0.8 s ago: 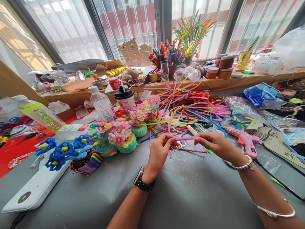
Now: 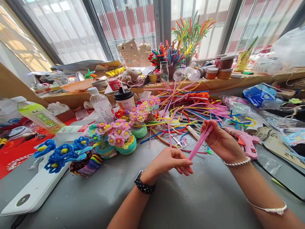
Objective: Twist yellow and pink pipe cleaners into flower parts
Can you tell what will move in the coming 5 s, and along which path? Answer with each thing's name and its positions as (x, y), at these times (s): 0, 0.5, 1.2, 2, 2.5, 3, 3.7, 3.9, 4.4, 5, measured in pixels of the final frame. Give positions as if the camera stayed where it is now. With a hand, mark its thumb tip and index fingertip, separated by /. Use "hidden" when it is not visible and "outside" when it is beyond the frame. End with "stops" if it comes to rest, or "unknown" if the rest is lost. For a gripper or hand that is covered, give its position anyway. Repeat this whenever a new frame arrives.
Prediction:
large black-handled scissors: (227, 160) (227, 160) (227, 160) (228, 148) (207, 135) (194, 155) (191, 159) (190, 157) (203, 137) (208, 133)
pink pipe cleaner: (200, 142) (200, 141) (183, 119) (176, 123) (171, 122) (164, 120) (163, 120) (166, 121) (180, 126) (186, 126)
left hand: (193, 162)/(190, 168) (195, 164)/(190, 167) (174, 141)/(174, 145) (168, 139)/(169, 141) (166, 139)/(165, 141) (163, 138)/(161, 140) (162, 138)/(161, 141) (165, 139)/(164, 141) (171, 142)/(171, 146) (173, 143)/(172, 146)
right hand: (213, 122)/(209, 122) (209, 123)/(206, 121) (244, 126)/(242, 124) (226, 150)/(226, 152) (217, 145)/(197, 143) (214, 166)/(191, 171) (205, 169)/(189, 174) (205, 169)/(187, 170) (231, 154)/(193, 147) (215, 151)/(200, 144)

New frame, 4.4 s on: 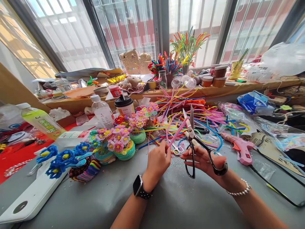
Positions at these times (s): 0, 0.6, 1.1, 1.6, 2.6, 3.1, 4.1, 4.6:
large black-handled scissors: (196, 143) (200, 139) (197, 141) (197, 142) (215, 135) (217, 144) (211, 133) (211, 133)
pink pipe cleaner: (178, 132) (183, 132) (176, 134) (178, 136) (175, 129) (174, 128) (199, 141) (192, 160)
short pink pipe cleaner piece: hidden hidden hidden hidden hidden (171, 127) (177, 143) (180, 150)
right hand: (223, 159)/(190, 153) (210, 156)/(195, 150) (225, 160)/(202, 162) (212, 158)/(198, 160) (210, 144)/(214, 150) (218, 146)/(220, 146) (201, 131)/(200, 132) (189, 140)/(189, 146)

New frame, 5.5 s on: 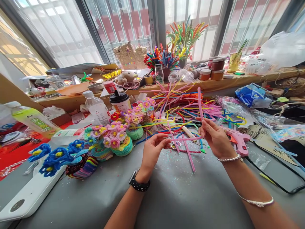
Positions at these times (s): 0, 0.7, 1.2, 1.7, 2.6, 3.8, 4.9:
large black-handled scissors: (207, 127) (207, 127) (207, 127) (210, 132) (215, 140) (208, 135) (191, 138)
pink pipe cleaner: (196, 135) (178, 138) (181, 139) (189, 131) (179, 124) (166, 123) (167, 121)
left hand: (170, 140)/(168, 138) (168, 140)/(165, 132) (170, 140)/(171, 139) (172, 141)/(174, 140) (176, 145)/(179, 149) (162, 137)/(164, 138) (164, 138)/(165, 142)
right hand: (204, 122)/(197, 122) (191, 132)/(195, 142) (193, 130)/(194, 138) (202, 126)/(194, 122) (207, 134)/(215, 141) (205, 139)/(203, 141) (217, 148)/(190, 147)

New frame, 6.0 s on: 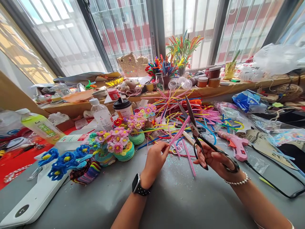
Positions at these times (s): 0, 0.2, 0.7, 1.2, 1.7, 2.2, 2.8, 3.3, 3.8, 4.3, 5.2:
large black-handled scissors: (200, 139) (204, 140) (202, 139) (202, 139) (202, 141) (212, 136) (212, 140) (211, 145) stops
pink pipe cleaner: (180, 131) (186, 134) (186, 135) (187, 135) (193, 141) (170, 131) (184, 133) (188, 132) (185, 138) (179, 146) (174, 146)
short pink pipe cleaner piece: hidden hidden hidden hidden hidden hidden (179, 130) (161, 129) (161, 134) stops
left hand: (169, 147)/(171, 149) (174, 151)/(175, 154) (176, 154)/(178, 157) (178, 155)/(179, 157) (177, 155)/(178, 157) (163, 146)/(164, 147) (172, 146)/(174, 149) (166, 142)/(163, 133) (173, 148)/(175, 149) (173, 147)/(172, 145) (172, 147)/(172, 144)
right hand: (212, 153)/(199, 154) (223, 154)/(207, 158) (219, 159)/(205, 160) (219, 157)/(205, 159) (202, 152)/(208, 164) (210, 146)/(217, 151) (187, 130)/(185, 133) (193, 131)/(194, 132) (193, 131)/(192, 132) (185, 137)/(184, 137) (174, 148)/(175, 152)

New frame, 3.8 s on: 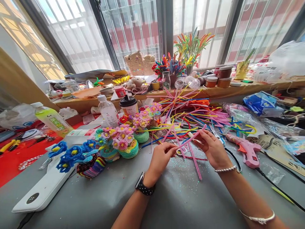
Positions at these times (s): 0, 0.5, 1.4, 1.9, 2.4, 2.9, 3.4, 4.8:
pink pipe cleaner: (192, 139) (185, 147) (179, 146) (178, 149) (178, 146) (179, 149) (186, 147) (188, 151)
left hand: (178, 148)/(180, 149) (178, 147)/(177, 144) (178, 147)/(177, 144) (177, 146)/(166, 141) (179, 147)/(170, 141) (180, 149)/(174, 144) (184, 152)/(182, 148) (191, 159)/(191, 160)
right hand: (201, 132)/(199, 132) (192, 137)/(190, 138) (180, 148)/(180, 152) (179, 153)/(179, 156) (179, 152)/(182, 161) (179, 153)/(179, 159) (192, 138)/(189, 143) (190, 140)/(186, 142)

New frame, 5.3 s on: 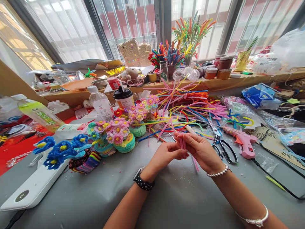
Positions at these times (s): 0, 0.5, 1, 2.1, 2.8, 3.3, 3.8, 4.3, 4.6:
pink pipe cleaner: (195, 163) (195, 163) (194, 153) (199, 127) (179, 138) (177, 138) (178, 140) (177, 141) (179, 143)
pink pipe cleaner: (183, 143) (177, 140) hidden (169, 139) (166, 140) (164, 137) (162, 137) (157, 135) (160, 138)
left hand: (187, 151)/(188, 156) (181, 141)/(182, 147) unknown
right hand: (185, 135)/(180, 136) (188, 132)/(180, 141) (190, 145)/(192, 147) (201, 124)/(195, 123) (187, 138)/(181, 138) (183, 141)/(178, 136) (180, 144)/(177, 134) (183, 144)/(180, 149) (184, 146)/(184, 154)

